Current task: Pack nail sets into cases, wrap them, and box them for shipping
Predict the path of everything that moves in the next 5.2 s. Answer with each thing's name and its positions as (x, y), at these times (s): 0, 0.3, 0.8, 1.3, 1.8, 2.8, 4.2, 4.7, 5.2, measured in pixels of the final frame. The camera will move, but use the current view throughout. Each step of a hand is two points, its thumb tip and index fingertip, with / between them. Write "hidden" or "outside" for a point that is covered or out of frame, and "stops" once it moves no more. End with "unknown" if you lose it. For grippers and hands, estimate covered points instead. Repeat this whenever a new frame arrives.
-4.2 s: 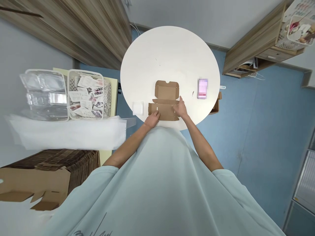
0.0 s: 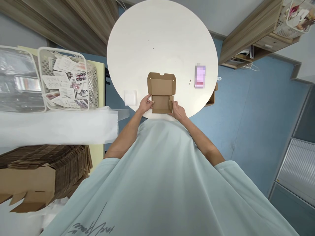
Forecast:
white foam-wrapped nail case: (130, 98) (130, 98) (130, 98) (130, 98) (130, 98) (130, 98) (137, 93) (165, 100) (168, 99)
right hand: (170, 113)/(170, 102) (171, 112)/(171, 102) (172, 110)/(172, 98) (171, 108)/(175, 95) (172, 106)/(177, 94) (173, 102)/(173, 104) stops

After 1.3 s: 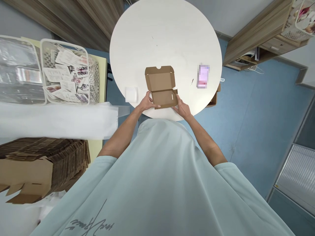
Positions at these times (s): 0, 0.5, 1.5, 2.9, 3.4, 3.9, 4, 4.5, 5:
brown cardboard mailer box: (161, 88) (161, 88) (164, 89) (164, 89) (164, 87) (164, 88) (164, 88) (165, 88) (168, 86)
white foam-wrapped nail case: (131, 94) (131, 94) (131, 94) (138, 90) (167, 98) (169, 97) (170, 93) stops
left hand: (161, 106)/(153, 90) (157, 110)/(152, 93) (156, 102)/(153, 93) (136, 96)/(133, 91) (159, 99)/(161, 96) (161, 98)/(161, 95) (158, 91)/(155, 88) (156, 86)/(151, 75) (162, 83)/(157, 72)
right hand: (172, 107)/(177, 94) (174, 105)/(179, 93) (175, 101)/(175, 103) (176, 101)/(174, 103) (175, 101)/(173, 103) (174, 100)/(174, 102) (175, 94)/(176, 96) (173, 79)/(176, 77) (177, 78)/(179, 75)

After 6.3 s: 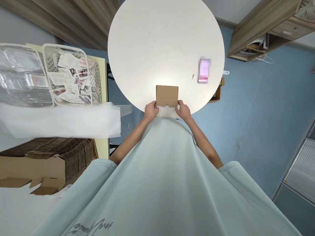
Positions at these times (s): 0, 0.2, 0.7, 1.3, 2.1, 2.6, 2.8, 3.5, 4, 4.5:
left hand: (156, 108)/(159, 103) (156, 103)/(158, 102) (157, 101)/(159, 102) (157, 102)/(159, 103) (155, 105)/(156, 100) (156, 103)/(158, 101) (155, 102)/(157, 100) (159, 99)/(159, 102) (160, 98)/(159, 95) (159, 98)/(159, 95)
right hand: (177, 107)/(176, 102) (175, 107)/(176, 102) (176, 105)/(175, 103) (176, 106)/(176, 105) (177, 107)/(175, 105) (177, 104)/(174, 103) (177, 104)/(175, 102) (180, 98)/(179, 100) (181, 98)/(179, 96) (181, 97)/(178, 96)

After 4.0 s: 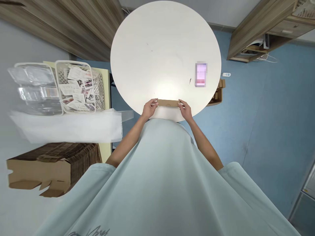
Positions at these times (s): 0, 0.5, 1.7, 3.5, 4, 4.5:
brown cardboard mailer box: (168, 103) (168, 103) (185, 130) (225, 93) (209, 84) (209, 84)
left hand: (158, 103)/(158, 100) (158, 103)/(157, 100) (177, 132)/(174, 129) (223, 95)/(219, 94) (208, 88)/(207, 87) unknown
right hand: (178, 102)/(178, 100) (178, 101)/(177, 100) (192, 135)/(196, 133) (221, 97)/(223, 97) (208, 89)/(209, 89) (207, 89)/(207, 89)

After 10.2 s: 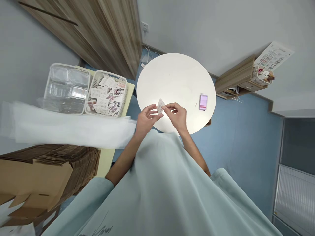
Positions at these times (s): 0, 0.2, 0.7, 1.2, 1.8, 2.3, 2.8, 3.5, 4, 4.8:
card of purple press-on nails: (160, 106) (159, 108) (154, 113) (153, 112) (158, 112) (156, 111) (160, 112) (158, 109) (158, 109) (161, 109)
left hand: (163, 114)/(157, 105) (160, 114)/(155, 106) (147, 117)/(153, 112) (154, 119)/(154, 111) (154, 116)/(151, 112) (152, 106)/(149, 104) (158, 109)/(157, 101) (160, 112)/(160, 104) (154, 109)/(151, 103) (167, 112)/(163, 106)
right hand: (162, 105)/(164, 108) (163, 104)/(165, 109) (159, 107)/(161, 112) (157, 106)/(159, 110) (164, 108)/(167, 112) (158, 118)/(161, 121) (165, 114)/(166, 117) (158, 115)/(162, 118) (164, 110)/(166, 116) (164, 113)/(165, 116)

